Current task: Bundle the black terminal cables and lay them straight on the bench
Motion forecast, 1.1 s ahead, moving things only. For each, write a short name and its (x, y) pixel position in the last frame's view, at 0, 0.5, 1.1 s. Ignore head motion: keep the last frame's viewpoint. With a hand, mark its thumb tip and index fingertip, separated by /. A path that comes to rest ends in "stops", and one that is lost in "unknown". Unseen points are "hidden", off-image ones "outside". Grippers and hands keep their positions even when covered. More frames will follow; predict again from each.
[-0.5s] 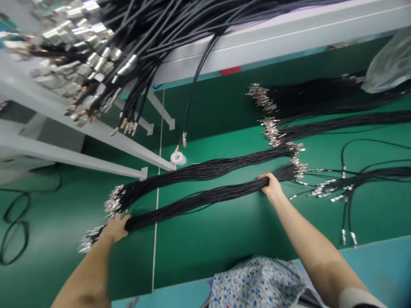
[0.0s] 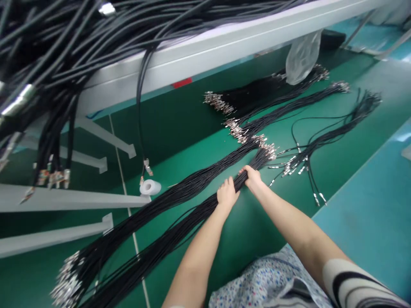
bundle of black terminal cables: (182, 229) (187, 220) (204, 210)
left hand: (238, 192)/(232, 179) (243, 181)/(240, 173) (249, 180)/(246, 174)
right hand: (244, 167)/(248, 167) (263, 166)/(263, 163) (288, 186)/(281, 179)

